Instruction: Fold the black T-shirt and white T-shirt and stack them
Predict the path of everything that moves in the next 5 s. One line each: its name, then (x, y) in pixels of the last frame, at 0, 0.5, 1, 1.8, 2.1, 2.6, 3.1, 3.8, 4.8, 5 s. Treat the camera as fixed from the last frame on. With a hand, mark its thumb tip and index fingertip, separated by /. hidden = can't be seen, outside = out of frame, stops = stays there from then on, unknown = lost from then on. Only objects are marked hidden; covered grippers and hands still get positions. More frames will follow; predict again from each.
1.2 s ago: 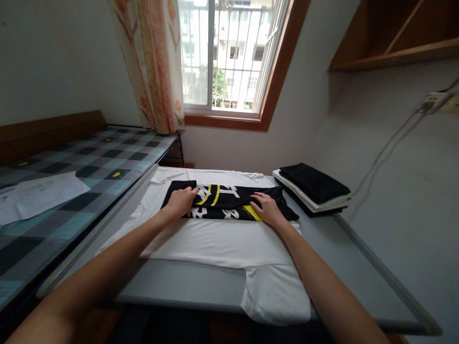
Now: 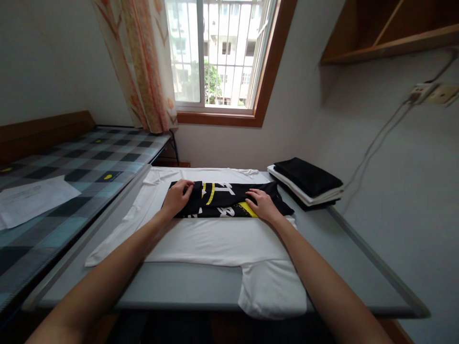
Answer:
left hand: (193, 187)/(195, 186) (203, 207)/(203, 191) (203, 204)/(204, 199) (201, 203)/(205, 204) (201, 202)/(204, 204) (200, 204)/(204, 203) (201, 203)/(203, 201) (200, 203)/(200, 205) (203, 201)/(198, 188) (203, 202)/(199, 187)

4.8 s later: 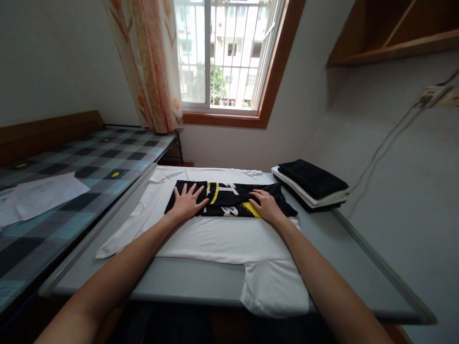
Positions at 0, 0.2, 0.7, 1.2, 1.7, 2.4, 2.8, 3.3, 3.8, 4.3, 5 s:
right hand: (250, 200)/(248, 194) (250, 199)/(249, 194) (250, 200)/(249, 194) (243, 200)/(240, 190) (258, 195)/(258, 190) (275, 194)/(284, 194) (273, 195)/(282, 199) (274, 196)/(283, 195) (277, 194)/(279, 196) unknown

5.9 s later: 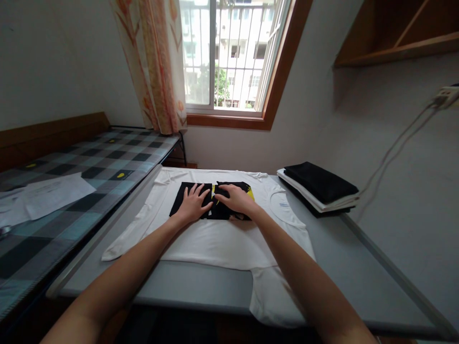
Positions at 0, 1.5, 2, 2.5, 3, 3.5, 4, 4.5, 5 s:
left hand: (212, 203)/(211, 191) (220, 213)/(223, 214) (224, 214)/(224, 212) (214, 206)/(206, 206) (210, 205)/(208, 208) (215, 203)/(212, 205) (211, 200)/(207, 188) stops
right hand: (217, 196)/(219, 189) (241, 197)/(241, 189) (230, 202)/(232, 189) stops

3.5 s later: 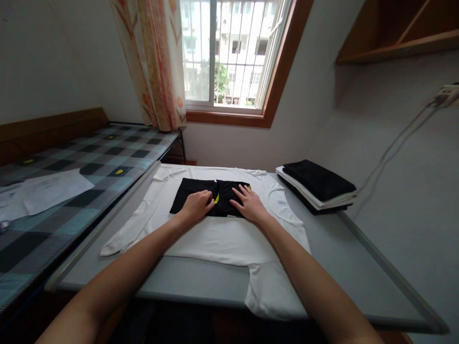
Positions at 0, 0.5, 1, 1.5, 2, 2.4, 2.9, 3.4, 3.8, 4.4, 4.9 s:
black T-shirt with white and yellow print: (214, 198) (214, 198) (214, 197) (214, 198) (214, 197) (214, 198) (214, 198) (214, 198) (215, 198) (216, 197) (226, 198)
left hand: (213, 199)/(210, 202) (209, 196)/(205, 185) (210, 196)/(206, 185) (211, 196)/(207, 185) (211, 197)/(210, 185) (221, 211)/(227, 197) (220, 211)/(226, 196) (217, 199)/(219, 189) (186, 186)/(179, 185) (188, 186)/(184, 189) (197, 189)/(193, 186)

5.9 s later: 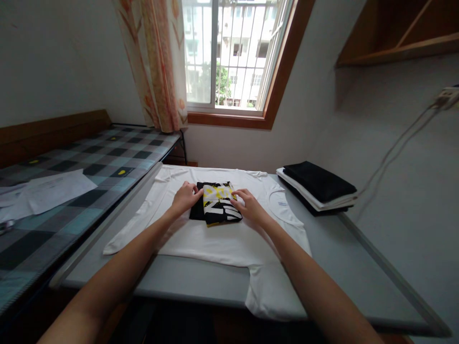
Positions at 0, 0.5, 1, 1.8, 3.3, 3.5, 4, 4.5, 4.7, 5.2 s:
black T-shirt with white and yellow print: (216, 203) (213, 200) (212, 201) (211, 201) (212, 201) (212, 201) (213, 200) (212, 196) (212, 166) (224, 190)
left hand: (205, 191)/(198, 195) (208, 188)/(202, 194) (203, 192)/(197, 186) (204, 192)/(205, 186) (212, 195)/(210, 186) (200, 187)/(193, 191) (201, 189)/(196, 196) (206, 185)/(209, 175) (214, 158)/(223, 144) (229, 206)/(233, 203)
right hand: (232, 201)/(230, 196) (226, 210)/(223, 193) (228, 216)/(218, 199) (227, 218)/(216, 201) (220, 209)/(218, 193) (230, 200)/(226, 189) (230, 199)/(228, 188) (231, 198)/(229, 187) (241, 192)/(240, 180) (242, 197)/(239, 183)

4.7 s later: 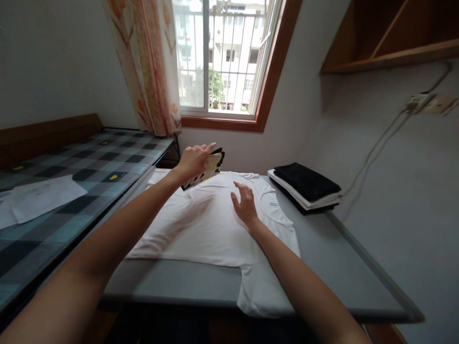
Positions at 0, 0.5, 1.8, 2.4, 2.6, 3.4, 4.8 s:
black T-shirt with white and yellow print: (204, 169) (217, 193) stops
left hand: (206, 161)/(214, 147) (222, 208)/(226, 205) (201, 206)/(204, 206) (200, 208)/(202, 205) (200, 208)/(200, 206) (199, 209)/(199, 207) (199, 202)/(200, 203)
right hand: (233, 194)/(232, 182) (234, 198)/(231, 185) (232, 203)/(225, 197) (234, 205)/(225, 198) (234, 205)/(225, 197) (234, 205)/(225, 197) (226, 204)/(220, 203)

